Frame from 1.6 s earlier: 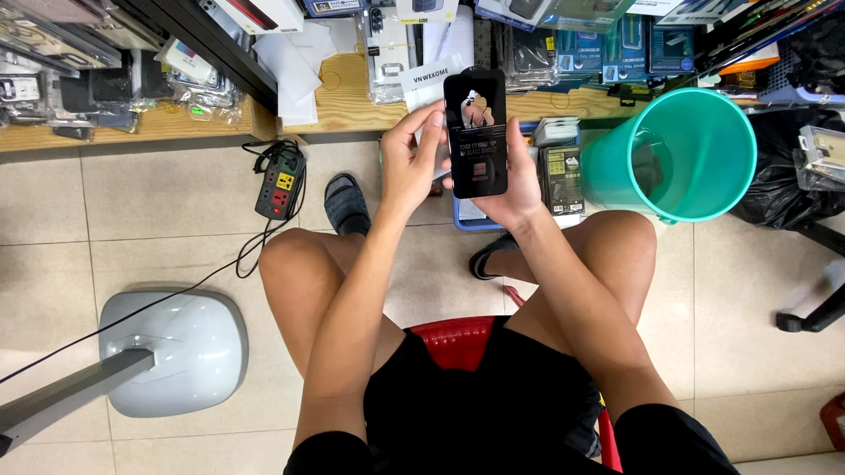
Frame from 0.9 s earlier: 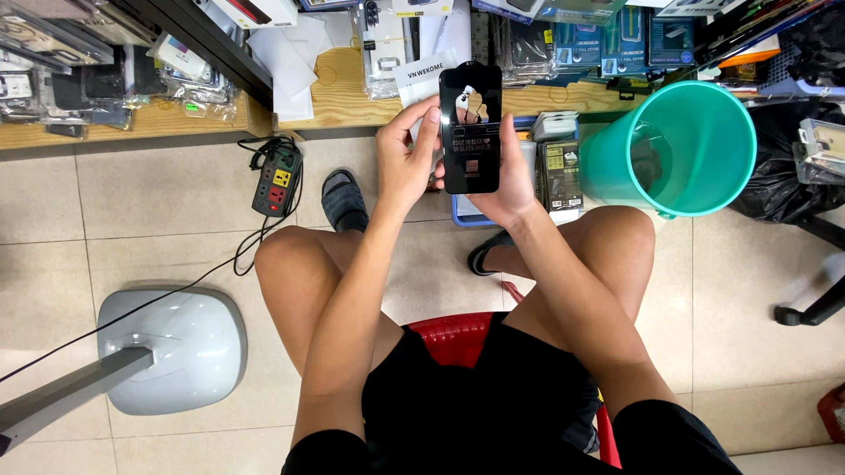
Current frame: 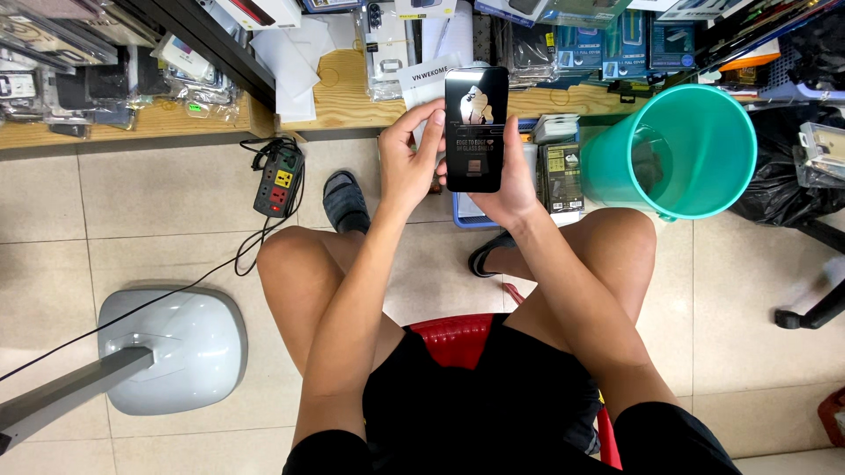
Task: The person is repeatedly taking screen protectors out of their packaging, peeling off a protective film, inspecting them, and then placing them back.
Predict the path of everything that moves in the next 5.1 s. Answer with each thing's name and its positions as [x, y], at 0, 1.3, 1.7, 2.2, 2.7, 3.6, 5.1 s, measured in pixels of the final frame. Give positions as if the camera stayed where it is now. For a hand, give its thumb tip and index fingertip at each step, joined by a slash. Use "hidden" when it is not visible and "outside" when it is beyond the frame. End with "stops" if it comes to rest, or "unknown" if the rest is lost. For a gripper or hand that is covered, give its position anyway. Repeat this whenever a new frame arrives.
right hand: [519, 115]/[441, 139] [514, 117]/[454, 109] [515, 116]/[454, 106] [516, 110]/[451, 113] [517, 110]/[441, 129] [514, 111]/[446, 111] [513, 115]/[452, 105]

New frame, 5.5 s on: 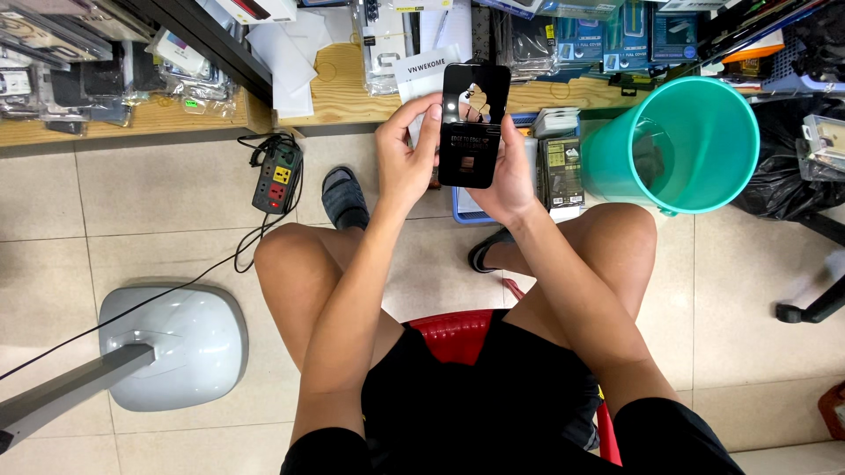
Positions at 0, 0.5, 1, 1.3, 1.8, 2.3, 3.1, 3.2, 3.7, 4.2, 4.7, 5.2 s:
black glass screen protector with gorilla print: [473, 125] [469, 127] [446, 143] [437, 148] [441, 145] [450, 142] stops
left hand: [437, 107]/[446, 96] [430, 109]/[443, 93] [458, 119]/[417, 74] [443, 109]/[415, 84] [394, 96]/[420, 85] [404, 95]/[430, 94] [410, 99]/[432, 108] stops
right hand: [510, 110]/[448, 104] [506, 112]/[448, 109] [472, 131]/[431, 127] [456, 138]/[420, 148] [467, 131]/[418, 139] [478, 124]/[429, 129] [482, 122]/[432, 129] [482, 123]/[431, 128] [484, 124]/[437, 127] [482, 125]/[435, 128] stops

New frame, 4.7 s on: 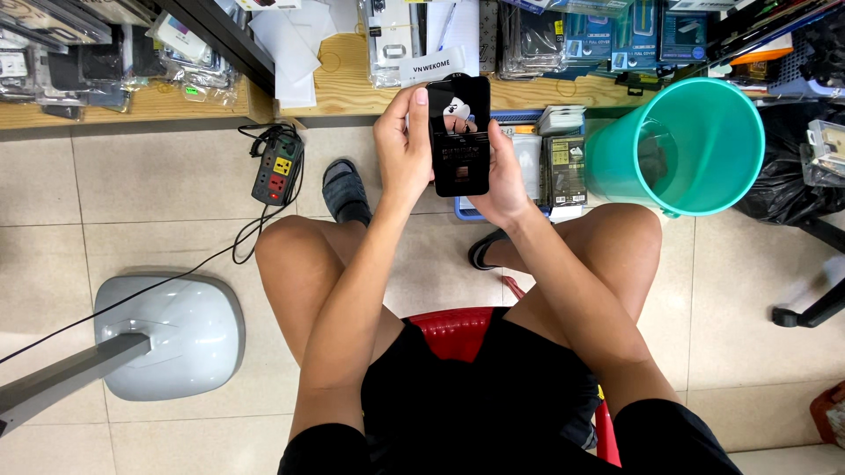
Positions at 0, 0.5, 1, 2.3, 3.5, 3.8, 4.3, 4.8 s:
black glass screen protector with gorilla print: [461, 135] [460, 136] [460, 136] [453, 112] stops
white VNWEKOME paper sleeve: [433, 71] [432, 73] [427, 73] [434, 88] stops
left hand: [421, 92]/[441, 101] [421, 93]/[441, 102] [418, 90]/[438, 80] [425, 95]/[434, 107] [418, 90]/[432, 97] [417, 90]/[430, 100] [418, 90]/[429, 102] [418, 90]/[433, 94]
right hand: [492, 121]/[441, 124] [491, 121]/[438, 122] [490, 129]/[446, 125] [486, 118]/[482, 92] [479, 129]/[481, 97] stops

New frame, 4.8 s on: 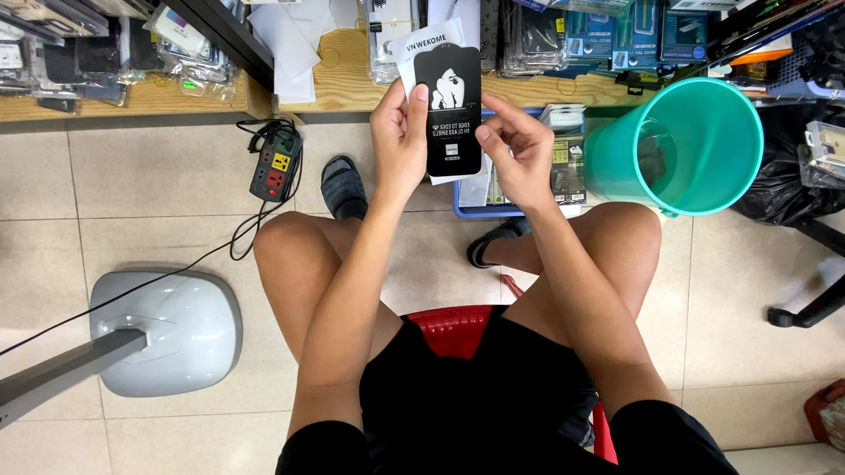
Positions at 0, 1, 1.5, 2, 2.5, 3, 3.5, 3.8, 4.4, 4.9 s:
black glass screen protector with gorilla print: [452, 111] [451, 111] [450, 112] [449, 114] [449, 114] [450, 114] [450, 113] [456, 119] [473, 130] [476, 135]
white VNWEKOME paper sleeve: [436, 87] [434, 88] [434, 88] [433, 91] [434, 90] [435, 89] [435, 89] [442, 95] [461, 115] [463, 121]
left hand: [421, 87]/[436, 91] [421, 90]/[435, 94] [421, 89]/[432, 103] [420, 89]/[434, 96] [419, 88]/[435, 90] [420, 89]/[435, 88] [420, 90]/[436, 88] [429, 93]/[442, 100] [449, 104]/[461, 109] [453, 108]/[467, 114]
right hand: [481, 128]/[483, 97] [479, 128]/[483, 98] [480, 129]/[483, 100] [479, 130]/[483, 101] [478, 130]/[482, 100] [478, 130]/[482, 100] [477, 129]/[481, 100] [477, 123]/[498, 82] [509, 110]/[503, 85] [513, 103]/[504, 92]

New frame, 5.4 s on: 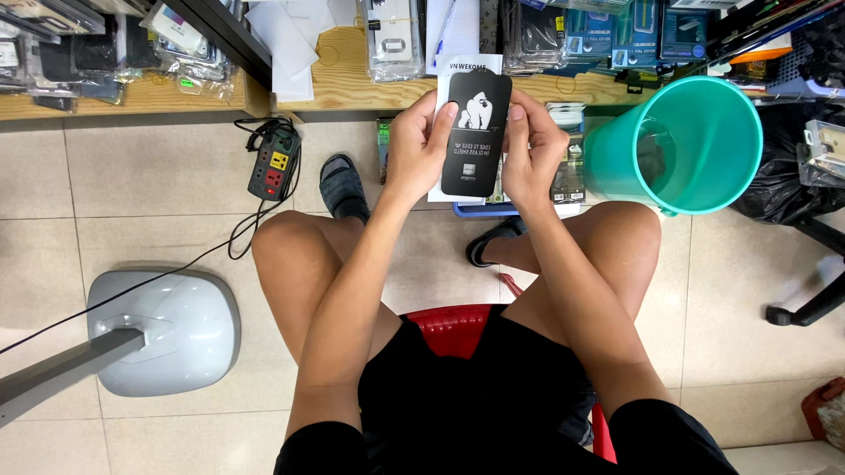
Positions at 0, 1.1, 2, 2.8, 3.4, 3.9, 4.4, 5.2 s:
black glass screen protector with gorilla print: [475, 133] [474, 128] [482, 126] [528, 124] [585, 94] [564, 103] [553, 104] [537, 112]
white VNWEKOME paper sleeve: [462, 119] [461, 117] [453, 107] [448, 137] [466, 162] [469, 179] [474, 183] [463, 208]
left hand: [450, 105]/[459, 125] [451, 102]/[453, 116] [461, 110]/[460, 88] [440, 96]/[450, 85] [481, 124]/[452, 146] [492, 154]/[491, 155] [491, 163]/[486, 167] [505, 177]/[469, 187]
right hand: [519, 107]/[504, 91] [515, 109]/[505, 90] [489, 115]/[519, 80] [532, 114]/[518, 73] [646, 94]/[593, 59] [617, 90]/[555, 58] [604, 92]/[541, 60] [588, 91]/[510, 85]

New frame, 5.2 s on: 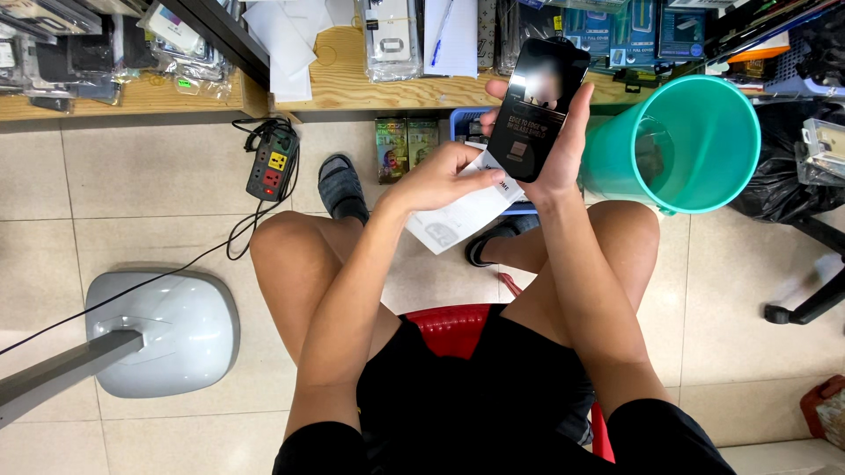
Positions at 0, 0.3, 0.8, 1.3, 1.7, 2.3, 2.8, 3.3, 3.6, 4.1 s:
black glass screen protector with gorilla print: [536, 110] [532, 112] [535, 104] [522, 109] [483, 125] hidden hidden hidden hidden hidden
white VNWEKOME paper sleeve: [462, 206] [477, 191] [485, 190] [475, 181] [463, 178] [451, 171] [452, 163] [452, 159] [455, 159] [461, 146]
left hand: [504, 175]/[468, 185] [501, 167]/[465, 178] [504, 163]/[469, 177] [492, 149]/[494, 158] [484, 126]/[487, 132] [467, 114]/[458, 102] [463, 109]/[446, 72] [464, 109]/[447, 72] [466, 109]/[447, 71] [461, 112]/[466, 124]
right hand: [587, 88]/[508, 82] [582, 90]/[506, 85] [589, 97]/[511, 78] [595, 90]/[556, 40] [554, 95]/[492, 90] [465, 137]/[471, 107] [470, 131]/[480, 108] [465, 137]/[480, 107] [464, 136]/[483, 114] [476, 122]/[492, 101]

